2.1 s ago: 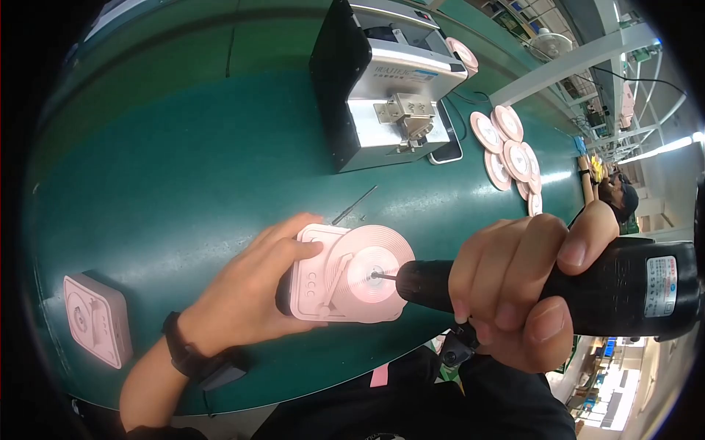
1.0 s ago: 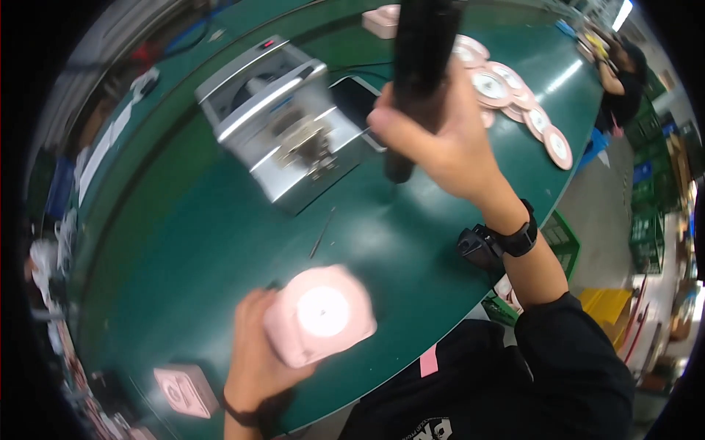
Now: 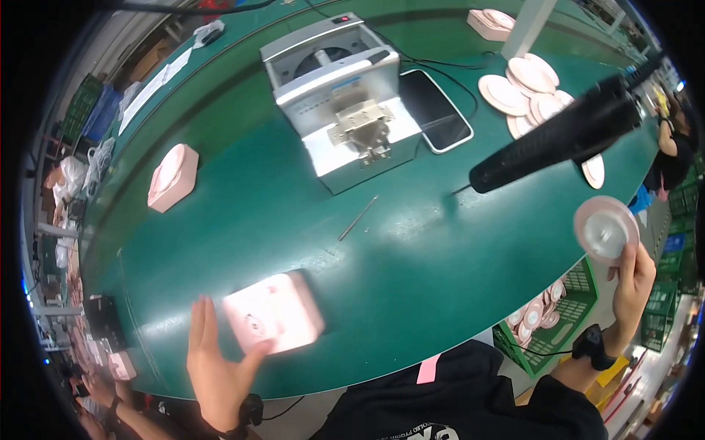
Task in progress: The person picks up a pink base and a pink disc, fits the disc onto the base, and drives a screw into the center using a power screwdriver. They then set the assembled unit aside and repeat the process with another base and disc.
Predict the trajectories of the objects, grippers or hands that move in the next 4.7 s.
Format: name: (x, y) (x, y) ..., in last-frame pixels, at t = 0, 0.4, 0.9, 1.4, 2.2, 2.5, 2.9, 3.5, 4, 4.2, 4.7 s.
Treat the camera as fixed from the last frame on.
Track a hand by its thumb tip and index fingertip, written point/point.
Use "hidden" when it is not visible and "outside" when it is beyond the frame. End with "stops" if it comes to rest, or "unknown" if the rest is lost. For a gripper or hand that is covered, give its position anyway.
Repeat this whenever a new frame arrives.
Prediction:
pink base: (273, 313) (353, 321) (345, 295) (381, 254) (398, 275) stops
pink disc with white center: (606, 230) (413, 303) (441, 299) (422, 275) (411, 269) stops
thin metal rod: (358, 218) (358, 218) (358, 218) (358, 218) (275, 214) (290, 170) (323, 129) (333, 132) (328, 112) (324, 110) hidden
left hand: (255, 342)/(206, 302) (358, 355)/(343, 286) (352, 380)/(345, 325) (374, 301)/(383, 230) (259, 226)/(257, 224) (277, 186)/(278, 183) (323, 126)/(316, 123) (321, 125)/(317, 122) (317, 125)/(310, 123) (319, 133)/(317, 123) (405, 284)/(408, 236)
right hand: (626, 241)/(615, 237) (447, 326)/(428, 310) (468, 317)/(456, 300) (446, 309)/(440, 277) (457, 311)/(466, 279) (463, 337)/(473, 317) (462, 326)/(477, 319) (477, 280)/(487, 277) (485, 276)/(493, 276) (486, 274)/(497, 273) (486, 272)/(499, 270)

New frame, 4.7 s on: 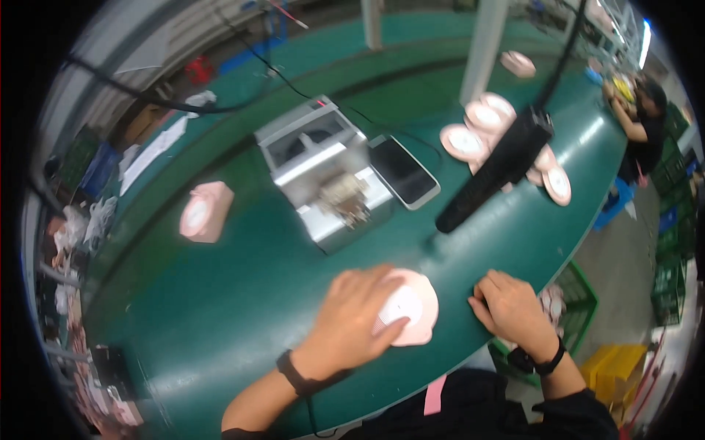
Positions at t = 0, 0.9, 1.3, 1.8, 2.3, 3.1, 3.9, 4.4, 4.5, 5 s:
black power screwdriver: (498, 168) (498, 168) (498, 168) (498, 168) (561, 175) (546, 246) (545, 270) (504, 286) (506, 292) (507, 284)
left hand: (402, 321)/(399, 279) (422, 346)/(409, 292) (407, 337)/(409, 330) (398, 318)/(392, 316) (412, 319)/(407, 312) (406, 320)/(405, 315) (402, 317)/(404, 310) (417, 344)/(401, 277) stops
right hand: (476, 303)/(487, 299) (477, 299)/(485, 298) (413, 333)/(412, 324) (527, 214)/(554, 194) (627, 164)/(559, 110) (644, 308)/(522, 166) (453, 395)/(447, 258) (384, 354)/(421, 288) (380, 355)/(413, 297) (390, 353)/(427, 287)

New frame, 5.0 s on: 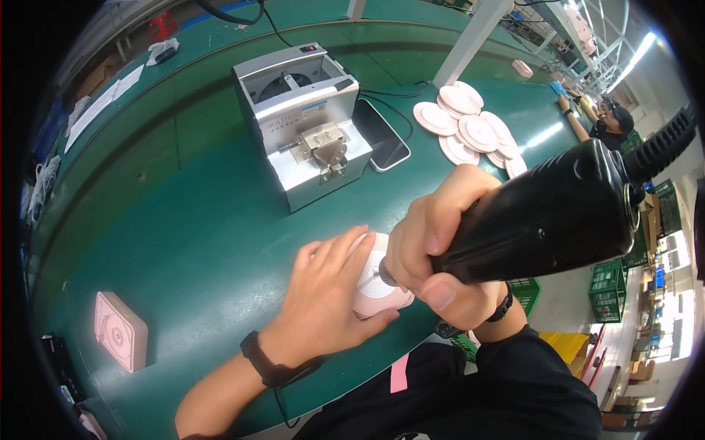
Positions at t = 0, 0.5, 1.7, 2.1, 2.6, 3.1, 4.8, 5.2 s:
black power screwdriver: (523, 222) (524, 172) (502, 146) (502, 146) (502, 146) (502, 146) (369, 36) (533, 143)
pink base: (369, 283) (284, 283) (206, 113) stops
pink disc with white center: (376, 274) (288, 274) (209, 99) stops
pink base: (120, 331) (120, 331) (421, 317) (438, 263) (423, 266) (417, 270) (369, 265) (369, 256)
pink disc with white center: hidden hidden (514, 235) (442, 260) (410, 258) (397, 273) (384, 259) (378, 249)
left hand: (383, 313)/(371, 238) (284, 315)/(276, 245) (374, 350)/(367, 277) (361, 316)/(364, 242) (354, 315)/(343, 230) (373, 320)/(360, 239) (357, 306)/(352, 225) (355, 301)/(345, 220)
right hand: (409, 302)/(441, 227) (519, 182)/(501, 149) (545, 228)/(530, 238) (470, 256)/(458, 237) (438, 257)/(435, 224) (392, 314)/(400, 248) (309, 43)/(327, 57) (464, 177)/(464, 161)

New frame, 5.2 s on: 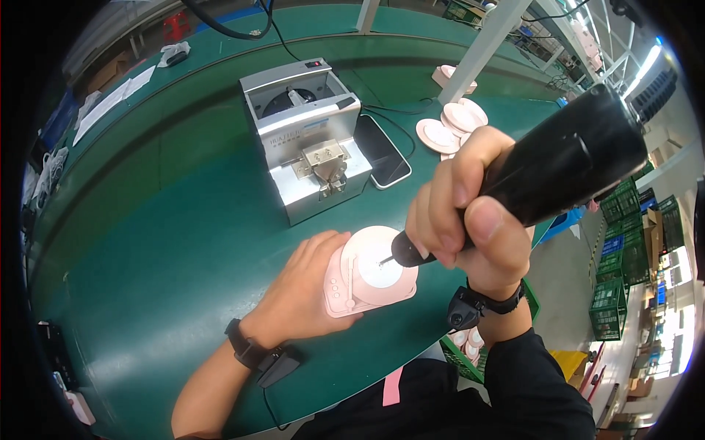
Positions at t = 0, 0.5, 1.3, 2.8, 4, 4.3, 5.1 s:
black power screwdriver: (529, 176) (519, 190) (531, 223) (566, 219) (507, 184) (526, 178) (483, 139)
pink base: (369, 274) (371, 274) (363, 274) (361, 278) (373, 274) (381, 275) (203, 168)
pink disc with white center: (379, 265) (379, 265) (374, 263) (374, 268) (381, 264) (387, 264) (209, 149)
left hand: (355, 315)/(349, 236) (355, 316)/(351, 237) (362, 286)/(364, 275) (351, 286)/(348, 249) (367, 306)/(352, 234) (365, 312)/(356, 234) (156, 212)/(127, 175)
right hand: (460, 207)/(463, 189) (435, 227)/(456, 207) (484, 273)/(466, 217) (444, 283)/(461, 229) (413, 210)/(433, 197) (416, 225)/(436, 202) (448, 154)/(427, 119)

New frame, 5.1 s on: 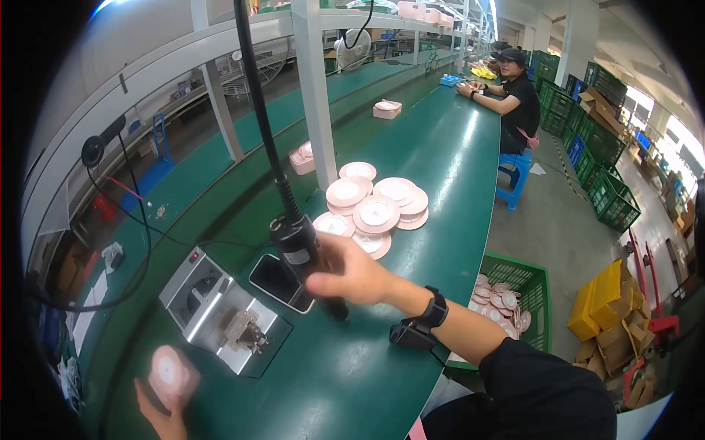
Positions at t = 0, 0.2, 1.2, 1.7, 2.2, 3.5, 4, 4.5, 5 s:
black power screwdriver: (310, 267) (341, 278) stops
pink base: (174, 376) (212, 263) stops
pink disc with white center: (167, 367) (206, 257) stops
pink base: hidden hidden outside outside hidden (268, 409) (303, 406) (318, 389) (323, 392)
pink disc with white center: (377, 213) (386, 209) (408, 199) (431, 187) (407, 206) (416, 203) (445, 198) (360, 378) (329, 382)
left hand: (172, 400)/(135, 381) (180, 394)/(154, 382) (184, 404)/(161, 390) unknown
right hand: (308, 283)/(288, 251) (340, 215)/(342, 190) (417, 185)/(421, 174) (438, 173)/(442, 165) (421, 186)/(419, 183) (429, 181)/(431, 189) (456, 198)/(450, 199) (385, 366)/(366, 361) (354, 404)/(335, 361)

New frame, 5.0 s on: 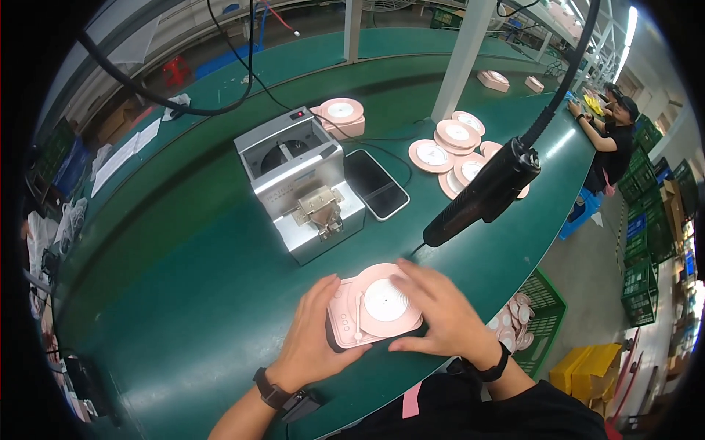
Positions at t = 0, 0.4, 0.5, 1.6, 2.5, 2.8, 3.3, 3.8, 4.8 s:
black power screwdriver: (485, 192) (487, 191) (477, 188) (408, 102) (353, 105) (366, 131) (465, 237) (472, 234) (462, 167)
pink base: (370, 309) (377, 307) (378, 306) (386, 308) (387, 308) (394, 307) (391, 300) (390, 302) (332, 310)
pink disc with white center: (386, 300) (387, 298) (387, 296) (394, 299) (394, 300) (399, 300) (396, 292) (394, 296) (338, 301)
left hand: (363, 347)/(336, 279) (364, 345)/(345, 280) (363, 344)/(347, 282) (401, 333)/(384, 275) (402, 331)/(382, 278) (410, 333)/(389, 283) (405, 330)/(385, 280) (401, 331)/(383, 283) (339, 338)/(305, 276)
right hand: (397, 335)/(405, 280) (500, 223)/(476, 161) (478, 225)/(435, 165) (333, 140)/(356, 138) (306, 125)/(323, 132) (328, 152)/(341, 151) (485, 270)/(457, 239) (418, 281)/(424, 255) (458, 156)/(453, 158)

